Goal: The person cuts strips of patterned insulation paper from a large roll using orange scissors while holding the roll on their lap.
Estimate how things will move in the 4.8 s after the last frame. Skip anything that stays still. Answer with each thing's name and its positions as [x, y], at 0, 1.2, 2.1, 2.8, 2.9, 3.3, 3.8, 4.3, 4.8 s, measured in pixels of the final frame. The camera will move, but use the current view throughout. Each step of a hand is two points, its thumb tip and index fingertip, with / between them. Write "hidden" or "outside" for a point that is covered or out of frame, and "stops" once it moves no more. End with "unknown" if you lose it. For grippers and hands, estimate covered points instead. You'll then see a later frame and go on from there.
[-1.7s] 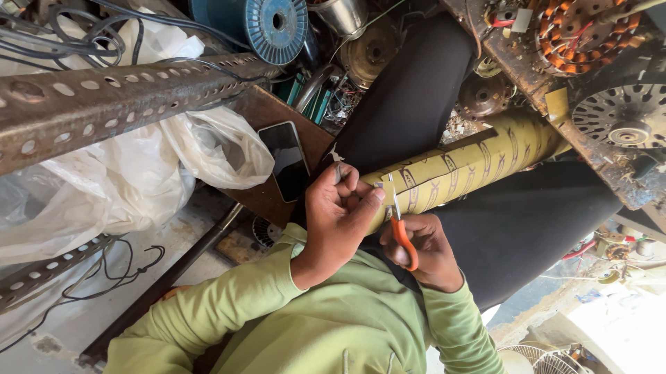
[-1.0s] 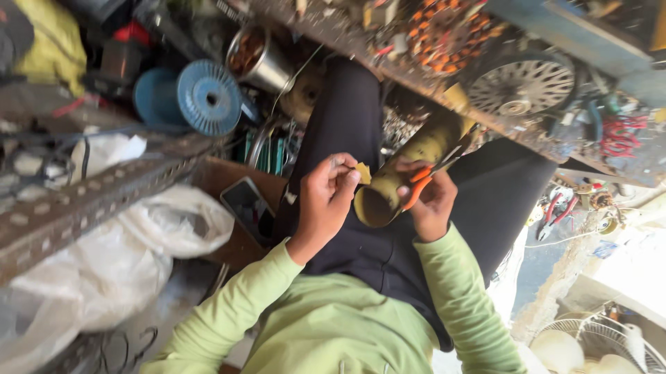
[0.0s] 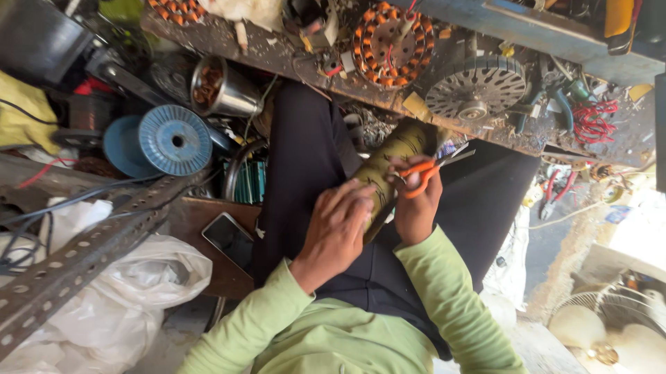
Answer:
orange-handled scissors: [427, 171] [379, 224] [347, 281] [342, 271] [345, 268] [347, 266] [346, 267] [374, 277] [331, 276]
roll of yellow patterned insulation paper: [393, 169] [402, 191] [398, 186] [398, 185] [398, 186] [398, 185] [398, 185] [390, 195] [392, 184]
left hand: [363, 205]/[366, 193] [333, 271]/[326, 268] [323, 262]/[306, 248] [320, 250]/[309, 225] [316, 252]/[305, 226] [317, 249]/[297, 226] [319, 247]/[296, 227] [310, 239]/[283, 217] [291, 249]/[264, 241]
right hand: [413, 176]/[414, 160] [352, 228]/[375, 211] [324, 276]/[343, 267] [323, 261]/[338, 254] [327, 259]/[341, 250] [332, 258]/[343, 245] [330, 260]/[344, 250] [373, 294]/[378, 257] [339, 307]/[325, 296]

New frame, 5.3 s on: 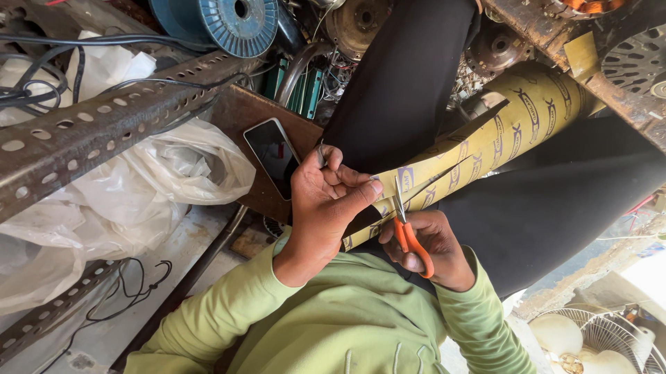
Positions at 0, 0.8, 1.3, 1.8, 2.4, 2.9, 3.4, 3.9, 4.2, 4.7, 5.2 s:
orange-handled scissors: [405, 229] [400, 222] [420, 212] [439, 193] [434, 192] [457, 238] [479, 153] [532, 304] outside [656, 243] [556, 265]
roll of yellow patterned insulation paper: [473, 148] [467, 147] [457, 152] [457, 152] [457, 152] [460, 151] [452, 170] [483, 220] [571, 241] [559, 254] [545, 263]
small yellow paper piece: hidden hidden [371, 174] outside [457, 111] hidden hidden hidden hidden [458, 80] [438, 264]
left hand: [374, 185]/[342, 167] [370, 186]/[337, 170] [361, 174]/[337, 157] outside [450, 111]/[450, 107] [419, 186]/[423, 178] [421, 188]/[426, 181] [399, 165]/[393, 161] [449, 166]/[448, 163] [455, 78]/[452, 79] [433, 262]/[417, 258]
right hand: [406, 262]/[386, 242] [400, 254]/[392, 245] [425, 254]/[406, 238] [438, 221]/[423, 208] [427, 222]/[419, 208] [448, 279]/[434, 253] [477, 176]/[486, 148] [473, 297]/[553, 291] outside [608, 252]/[642, 235] [515, 262]/[548, 252]

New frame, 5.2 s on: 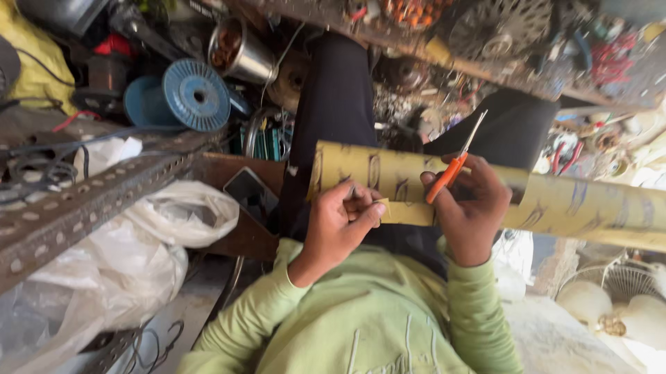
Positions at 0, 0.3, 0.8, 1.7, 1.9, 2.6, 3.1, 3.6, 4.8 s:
orange-handled scissors: [455, 166] [418, 227] [391, 234] [397, 238] [396, 237] [419, 291] [384, 253] [381, 253] [518, 219]
roll of yellow patterned insulation paper: [489, 195] [486, 180] [479, 184] [469, 187] [466, 185] [468, 161] [467, 154] [462, 157] [469, 149]
small yellow paper piece: [380, 205] [370, 212] [370, 214] [374, 220] [374, 222] [365, 210] [366, 211] [364, 212] [350, 186]
left hand: [376, 204]/[364, 207] [372, 213]/[353, 195] [373, 217]/[358, 191] [371, 223]/[357, 196] [370, 224]/[353, 196] [361, 208]/[341, 177] [360, 208]/[337, 185] [357, 209]/[338, 184] [346, 186]/[334, 168]
right hand: [428, 177]/[447, 160] [399, 235]/[413, 213] [375, 229]/[390, 213] [379, 237]/[392, 218] [377, 235]/[392, 216] [406, 320]/[407, 271] [380, 280]/[365, 260] [378, 280]/[362, 259] [489, 224]/[534, 193]

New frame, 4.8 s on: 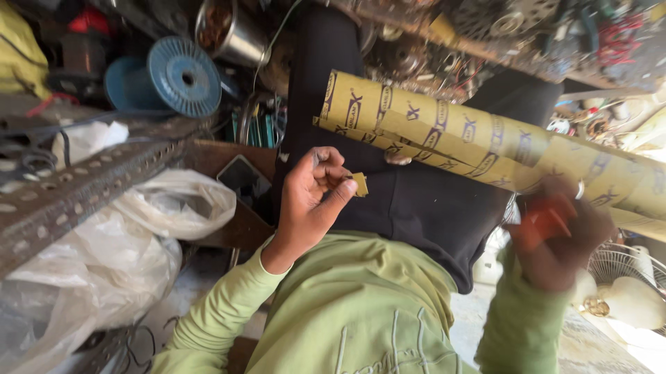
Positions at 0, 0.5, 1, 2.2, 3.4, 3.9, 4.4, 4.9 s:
orange-handled scissors: [541, 220] [456, 164] [462, 153] [409, 212] [404, 203] [405, 201] [498, 238] [392, 227]
roll of yellow patterned insulation paper: [489, 145] [547, 172] [536, 165] [469, 141] [448, 142] [450, 142] [455, 128] [476, 117]
small yellow paper piece: [359, 185] outside [392, 8] [379, 187] [386, 188] [386, 188] [377, 179] [378, 181]
left hand: [356, 185]/[342, 166] outside outside/[381, 7] [387, 187]/[373, 170] [376, 192]/[373, 156] [383, 191]/[377, 157] [373, 179]/[353, 163] [373, 180]/[347, 175]
right hand: [510, 225]/[558, 193] [456, 176]/[465, 151] [462, 172]/[475, 141] [395, 207]/[408, 186] [386, 202]/[403, 181] [385, 198]/[401, 176] [522, 241]/[511, 202] [389, 253]/[372, 232]

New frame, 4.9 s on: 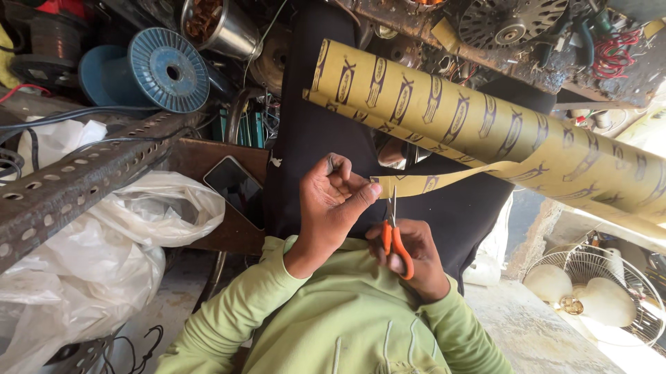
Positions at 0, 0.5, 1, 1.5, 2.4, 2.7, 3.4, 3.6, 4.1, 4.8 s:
orange-handled scissors: [392, 233] [390, 228] [387, 229] [389, 222] [391, 219] [484, 118] [471, 99] [469, 99] [456, 141] [421, 152]
roll of yellow patterned insulation paper: [489, 127] [484, 125] [487, 121] [489, 117] [490, 118] [520, 119] [548, 123] [549, 123] [520, 121] [504, 108]
small yellow paper piece: [382, 187] [380, 186] [375, 181] [376, 182] [362, 177] [369, 119] outside [402, 15] [386, 68] [368, 130]
left hand: [376, 185]/[350, 180] [374, 186]/[350, 179] [371, 181]/[343, 177] [370, 182]/[341, 180] [357, 179]/[332, 176] [362, 118]/[358, 100] outside [399, 18]/[397, 12] [371, 109]/[375, 102] [368, 130]/[363, 119]
right hand: [390, 261]/[370, 237] [384, 256]/[368, 230] [378, 256]/[373, 241] [386, 252]/[371, 234] [379, 245]/[377, 229] [474, 134]/[514, 94] [467, 121]/[484, 89] [467, 118]/[484, 87] [448, 149]/[465, 127] [434, 161]/[434, 137]

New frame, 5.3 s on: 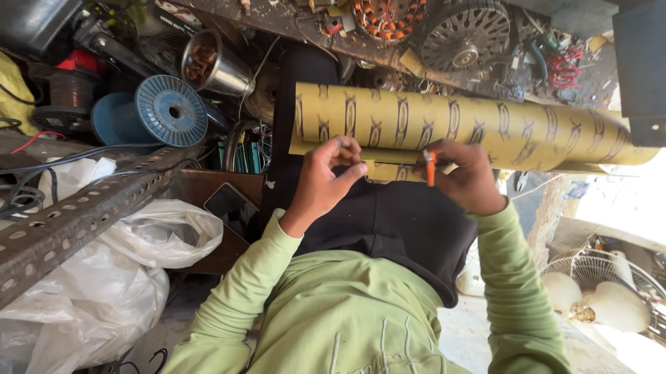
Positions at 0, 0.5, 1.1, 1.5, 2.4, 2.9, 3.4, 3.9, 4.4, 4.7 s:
orange-handled scissors: [430, 168] [418, 193] [395, 199] [397, 198] [422, 228] [388, 215] [387, 214] [386, 214] [379, 213] [433, 221]
roll of yellow patterned insulation paper: [470, 130] [460, 133] [447, 128] [445, 126] [438, 119] [457, 121] [461, 114] [460, 112] [464, 111] [471, 111]
small yellow paper piece: [367, 169] [375, 179] [380, 183] [376, 185] [374, 174] [376, 179] [375, 177] [374, 179] [372, 182] [361, 179]
left hand: [363, 165]/[356, 153] [376, 181]/[365, 158] [378, 185]/[366, 153] [368, 181]/[367, 152] [369, 174]/[355, 152] [368, 176]/[346, 157] [368, 176]/[345, 163] [368, 179]/[342, 166] [365, 179]/[341, 168] [354, 176]/[333, 166]
right hand: [422, 170]/[426, 158] [398, 200]/[412, 174] [378, 192]/[391, 179] [382, 192]/[396, 179] [416, 254]/[402, 231] [388, 239]/[369, 221] [385, 238]/[368, 223] [379, 239]/[369, 227] [375, 238]/[371, 228] [421, 258]/[414, 221]

